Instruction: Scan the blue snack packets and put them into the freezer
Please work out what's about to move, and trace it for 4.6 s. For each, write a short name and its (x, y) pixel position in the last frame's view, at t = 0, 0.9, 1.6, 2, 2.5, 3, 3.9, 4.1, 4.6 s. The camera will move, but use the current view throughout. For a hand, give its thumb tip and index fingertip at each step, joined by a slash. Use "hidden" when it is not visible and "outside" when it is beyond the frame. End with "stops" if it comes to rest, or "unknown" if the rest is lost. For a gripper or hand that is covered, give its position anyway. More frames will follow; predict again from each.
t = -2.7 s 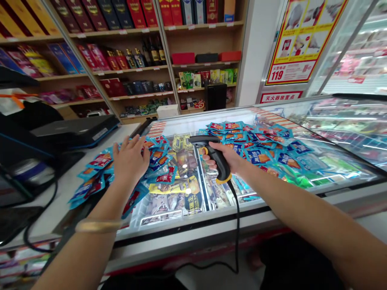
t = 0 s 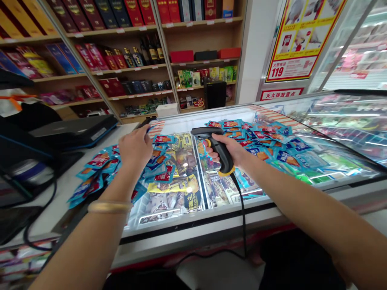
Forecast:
black and yellow barcode scanner: (220, 147) (252, 139) (252, 143) (252, 144) (250, 150) (249, 152) (192, 158) (194, 159) (263, 139)
blue snack packet: hidden (214, 139) (221, 143) (204, 143) (209, 145) (209, 144) hidden hidden hidden
left hand: (152, 137)/(154, 129) (215, 144)/(209, 134) (215, 147)/(217, 147) (213, 146)/(203, 142) (209, 148)/(206, 153) (211, 150)/(208, 154) (151, 154)/(147, 148) (148, 148)/(145, 140) (224, 150)/(222, 141)
right hand: (210, 136)/(209, 144) (244, 127)/(241, 133) (243, 130)/(242, 138) (243, 133)/(240, 140) (239, 141)/(238, 149) (239, 143)/(237, 151) (181, 147)/(182, 156) (183, 147)/(183, 156) (254, 127)/(252, 133)

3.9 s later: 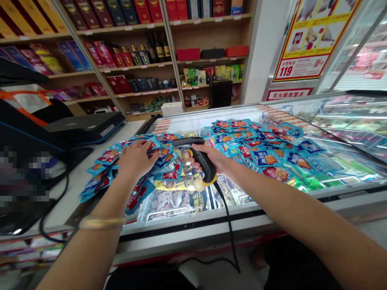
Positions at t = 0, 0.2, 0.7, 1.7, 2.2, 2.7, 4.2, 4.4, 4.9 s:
black and yellow barcode scanner: (200, 157) (202, 158) (273, 140) (274, 143) (272, 147) (272, 147) (276, 143) (275, 145) (272, 146)
blue snack packet: hidden hidden hidden (230, 149) (231, 139) (230, 138) hidden hidden hidden
blue snack packet with navy label: hidden hidden hidden (258, 169) (258, 169) (258, 169) (258, 167) (256, 169) (226, 145)
left hand: (158, 151)/(154, 145) (156, 145)/(153, 137) (231, 150)/(229, 141) (230, 148)/(232, 146) (229, 144)/(229, 148) (228, 142)/(230, 142) (257, 178)/(255, 158) (253, 180)/(252, 158) (225, 143)/(227, 141)
right hand: (189, 145)/(190, 154) (191, 146)/(191, 155) (264, 127)/(262, 133) (265, 131)/(263, 137) (262, 135)/(259, 142) (262, 135)/(259, 143) (268, 132)/(265, 138) (265, 133)/(262, 139) (263, 135)/(260, 142)

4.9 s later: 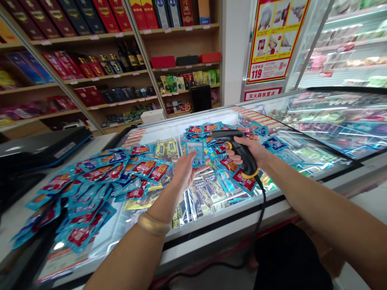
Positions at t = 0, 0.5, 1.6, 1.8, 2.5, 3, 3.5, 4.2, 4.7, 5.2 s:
black and yellow barcode scanner: (240, 149) (237, 155) (186, 166) (196, 156) (255, 143) (254, 143) (259, 141) (254, 146) (249, 152) (249, 152)
blue snack packet with red label: (246, 180) (246, 180) (246, 180) (246, 180) (249, 178) (235, 170) (214, 153) (207, 146) stops
left hand: (196, 151)/(200, 148) (204, 154)/(204, 152) (150, 166)/(143, 159) (155, 162)/(150, 152) (255, 191)/(248, 165) (230, 180)/(233, 159) (219, 154)/(214, 151) (207, 148)/(197, 151) (211, 155)/(204, 153) (211, 155)/(205, 150)
right hand: (231, 139)/(229, 146) (226, 145)/(224, 155) (174, 155)/(175, 164) (186, 145)/(186, 154) (247, 131)/(245, 138) (247, 131)/(244, 138) (251, 128)/(247, 136) (246, 135)/(243, 141) (240, 143)/(237, 149) (239, 142)/(237, 151)

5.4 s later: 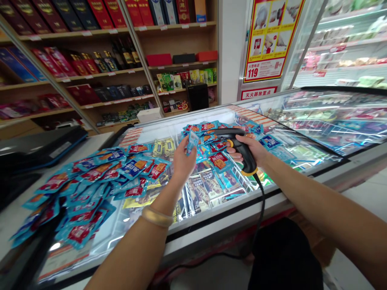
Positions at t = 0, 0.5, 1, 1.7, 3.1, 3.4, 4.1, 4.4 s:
black and yellow barcode scanner: (241, 147) (182, 163) (213, 143) (237, 140) (232, 152) (233, 153) (184, 160) (186, 162)
blue snack packet with red label: (220, 160) hidden hidden (215, 163) (194, 149) (194, 149) hidden hidden
left hand: (194, 147)/(192, 136) (153, 166)/(145, 162) (172, 158)/(167, 148) (216, 166)/(217, 159) (198, 156)/(198, 157) (198, 156)/(199, 158) (147, 161)/(144, 160) (147, 157)/(143, 153)
right hand: (232, 137)/(230, 145) (172, 153)/(172, 162) (203, 131)/(202, 140) (228, 130)/(226, 136) (221, 144)/(220, 151) (221, 144)/(220, 151) (175, 150)/(174, 158) (176, 152)/(176, 161)

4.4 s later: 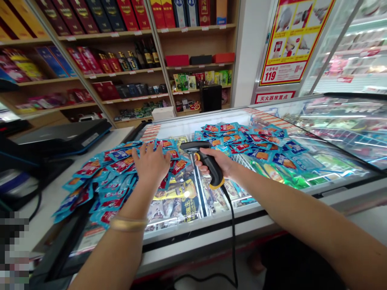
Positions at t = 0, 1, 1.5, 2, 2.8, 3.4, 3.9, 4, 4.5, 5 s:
black and yellow barcode scanner: (208, 160) (247, 144) (242, 151) (240, 153) (195, 159) (248, 141) (255, 140) (256, 140) (254, 142) (249, 151)
blue snack packet: hidden hidden hidden hidden hidden hidden hidden hidden (219, 149) (212, 142)
left hand: (169, 152)/(164, 148) (205, 150)/(206, 156) unknown
right hand: (199, 150)/(198, 158) (239, 134)/(236, 141) (232, 141)/(231, 148) (230, 143)/(230, 151) (186, 149)/(186, 157) (241, 131)/(239, 137) (249, 129)/(247, 135) (249, 129)/(248, 135) (248, 131)/(246, 137) (240, 140)/(238, 147)

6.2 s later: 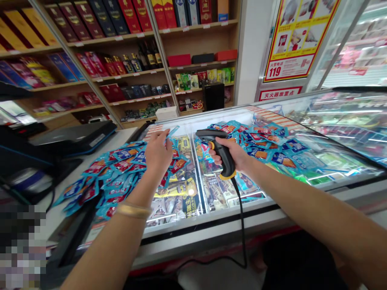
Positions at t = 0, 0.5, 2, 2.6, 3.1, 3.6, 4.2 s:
black and yellow barcode scanner: (222, 149) (200, 161) (255, 145) (254, 148) (241, 146) (195, 159) (247, 139)
blue snack packet: hidden hidden (221, 142) (221, 143) (194, 131) hidden hidden
left hand: (168, 138)/(169, 130) (146, 151)/(146, 141) (221, 148)/(223, 148) (221, 149)/(221, 146) (190, 139)/(190, 130) (138, 161)/(143, 151) (208, 142)/(207, 129)
right hand: (213, 139)/(212, 146) (189, 150)/(190, 158) (247, 135)/(246, 141) (244, 138)/(244, 145) (232, 137)/(231, 143) (185, 149)/(185, 157) (240, 129)/(239, 136)

